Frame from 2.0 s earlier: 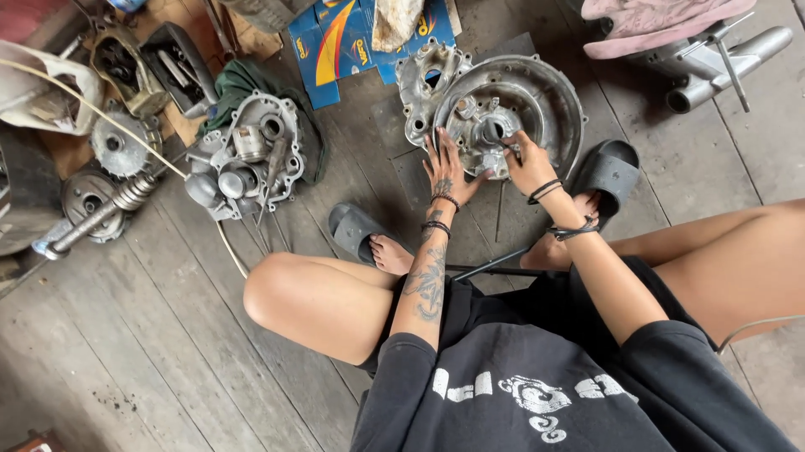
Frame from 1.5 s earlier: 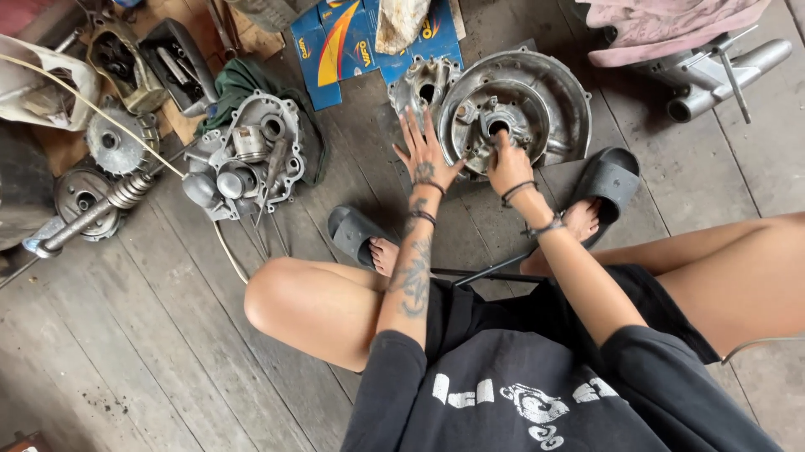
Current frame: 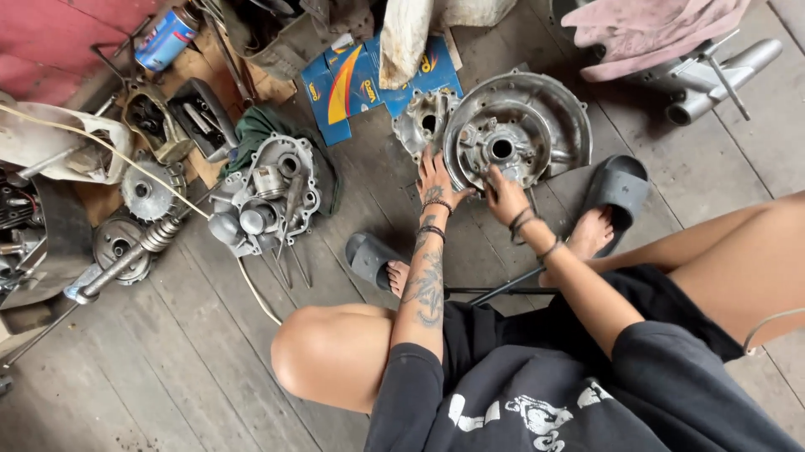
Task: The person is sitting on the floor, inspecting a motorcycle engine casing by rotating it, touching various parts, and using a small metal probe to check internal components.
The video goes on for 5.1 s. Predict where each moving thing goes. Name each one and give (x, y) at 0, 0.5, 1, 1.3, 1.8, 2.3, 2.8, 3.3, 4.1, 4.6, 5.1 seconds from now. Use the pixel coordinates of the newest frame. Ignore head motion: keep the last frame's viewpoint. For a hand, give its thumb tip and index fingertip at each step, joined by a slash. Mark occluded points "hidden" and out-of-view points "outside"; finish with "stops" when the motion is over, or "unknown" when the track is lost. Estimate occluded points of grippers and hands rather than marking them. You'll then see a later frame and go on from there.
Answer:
small flat metal probe tool: (484, 176) (483, 170) (490, 174) (485, 164) (491, 169) (488, 156) (488, 155) (487, 134) (495, 137) (490, 149) (489, 131)
right hand: (483, 184)/(484, 169) (486, 180)/(483, 168) (496, 198)/(493, 184) (494, 192)/(490, 178) (507, 191)/(498, 173) (493, 185)/(492, 166) (486, 171)/(490, 159) (488, 154)/(490, 143) (494, 152)/(496, 143) (493, 170)/(493, 152) (489, 148)/(491, 138)

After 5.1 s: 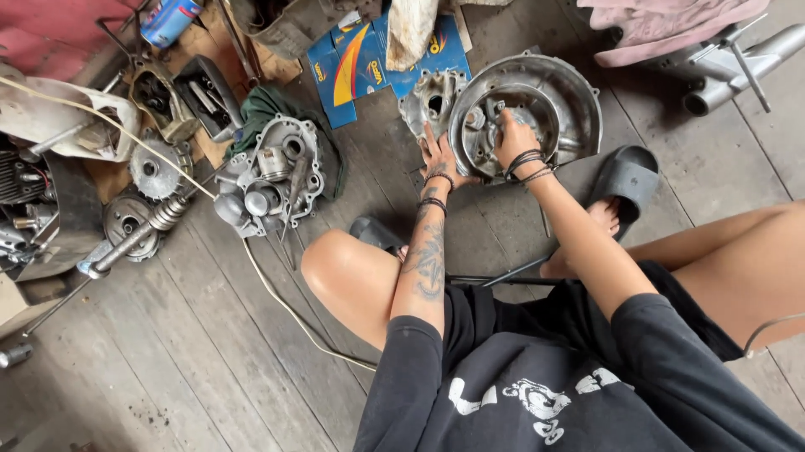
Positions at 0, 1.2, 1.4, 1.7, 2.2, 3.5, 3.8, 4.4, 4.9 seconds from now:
round silver engine casing: (511, 117) (506, 120) (509, 122) (510, 123) (509, 122) (509, 137) stops
small flat metal probe tool: (498, 117) (509, 174) (531, 147) (518, 153) (508, 165) (505, 169) (514, 170) (519, 184) (516, 182)
left hand: (478, 180)/(446, 133) (476, 182)/(444, 134) (478, 182)/(447, 133) (479, 181)/(448, 133) (480, 183)/(448, 135) (471, 190)/(445, 130) (471, 190)/(441, 121) (472, 195)/(440, 127) (470, 184)/(423, 136)
right hand: (497, 135)/(500, 124) (522, 186)/(514, 172) (547, 151)/(545, 139) (541, 144)/(547, 139) (521, 162)/(525, 162) (517, 169)/(511, 159) (530, 174)/(523, 164) (542, 192)/(535, 182) (525, 191)/(529, 185)

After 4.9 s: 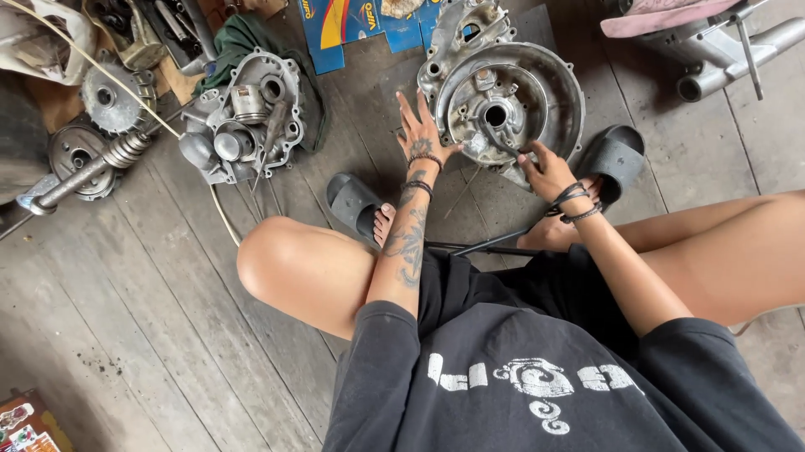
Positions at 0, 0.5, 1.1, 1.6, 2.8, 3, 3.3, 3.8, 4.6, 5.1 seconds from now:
round silver engine casing: (503, 95) (503, 87) (503, 87) (503, 87) (500, 76) (505, 74) (502, 75) (508, 80) (535, 85) (541, 85)
small flat metal probe tool: (509, 148) (494, 160) (485, 157) (463, 191) (557, 109) (555, 106) (543, 111) (559, 104) (578, 92) (583, 94)
left hand: (461, 146)/(418, 88) (461, 179)/(460, 191) (449, 197)/(450, 188) (439, 183)/(442, 184) (466, 159)/(466, 171) (472, 159)/(469, 156) (482, 158)/(471, 148) (494, 140)/(500, 132) (517, 144)/(527, 127) (508, 141)/(507, 138)
right hand: (517, 159)/(521, 153) (507, 172)/(514, 166) (499, 173)/(503, 161) (488, 191)/(489, 178) (553, 126)/(542, 135) (553, 123)/(541, 132) (539, 126)/(538, 132) (548, 124)/(554, 121) (562, 114)/(556, 119) (563, 112)/(565, 111)

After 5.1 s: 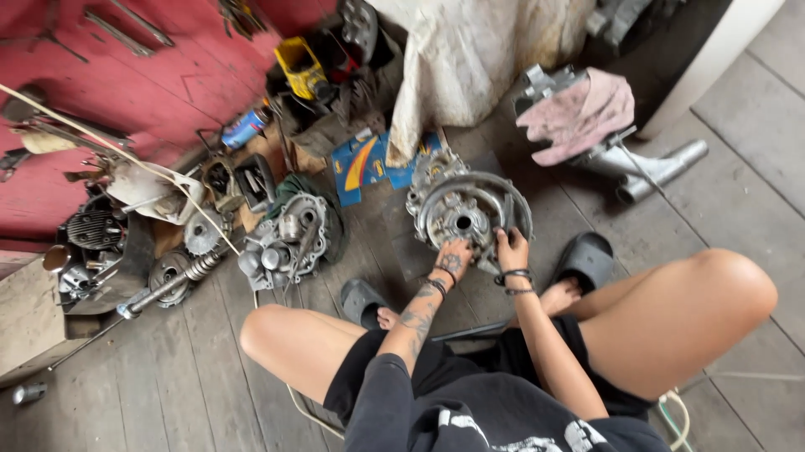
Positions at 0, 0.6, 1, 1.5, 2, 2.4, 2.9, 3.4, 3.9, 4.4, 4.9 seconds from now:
round silver engine casing: (469, 211) (461, 197) (469, 196) (464, 207) (434, 231) (437, 233) (414, 227) (420, 224) (422, 226) stops
small flat metal probe tool: (509, 216) (509, 216) (503, 219) (506, 227) (518, 244) (520, 212) (471, 238) (478, 225) (483, 223) (469, 229) (476, 218)
left hand: (471, 256)/(469, 254) (466, 218)/(466, 210) (432, 227)/(419, 212) (416, 236)/(412, 232) (387, 259)/(387, 253) (409, 277)/(404, 270) (436, 287)/(426, 275) (443, 292)/(434, 253) stops
right hand: (495, 229)/(504, 229) (502, 232)/(500, 230) (493, 236)/(504, 232) (502, 248)/(504, 245) (505, 255)/(514, 260) (509, 228)/(515, 228) (483, 246)/(481, 233) (490, 255)/(487, 236) (486, 235)/(487, 229) (474, 242)/(472, 234) (480, 231)/(480, 222)

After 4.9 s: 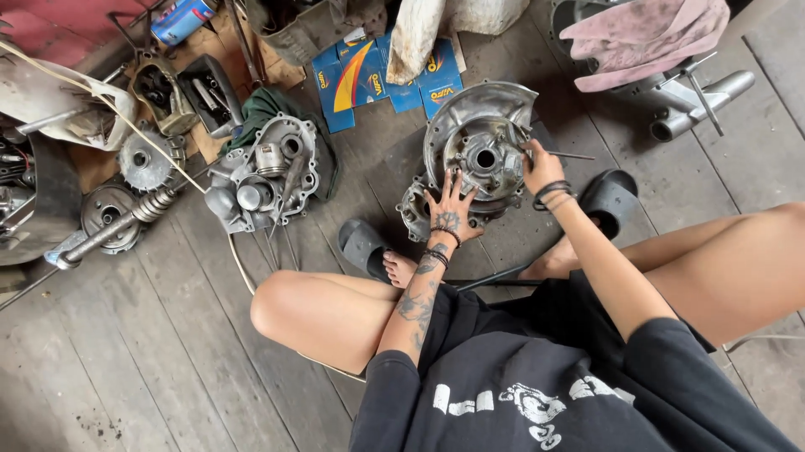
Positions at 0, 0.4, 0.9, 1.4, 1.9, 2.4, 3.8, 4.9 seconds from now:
small flat metal probe tool: (518, 143) (522, 153) (520, 172) (517, 138) (523, 147) (512, 144) (503, 150) (520, 129)
right hand: (522, 159)/(522, 148) (524, 177)/(526, 166) (521, 202)/(522, 185) (524, 156)/(524, 149) (528, 156)/(527, 151) (511, 162)/(516, 158) (510, 168)/(511, 154) (533, 138)/(535, 134)

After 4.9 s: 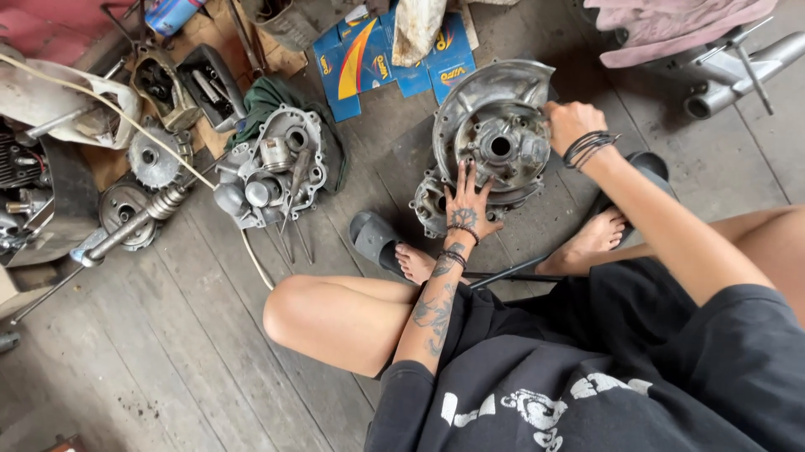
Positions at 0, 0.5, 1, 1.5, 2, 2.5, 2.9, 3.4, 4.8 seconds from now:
small flat metal probe tool: (535, 112) (535, 110) (537, 116) (536, 107) (538, 117) (542, 109) (525, 124) stops
right hand: (549, 122)/(551, 117) (548, 126)/(548, 116) (553, 131)/(555, 126) (547, 124)/(550, 114) (549, 137)/(553, 117) (556, 130)/(555, 118) (519, 157)/(532, 132) (528, 151)/(528, 144) (524, 152)/(530, 136)

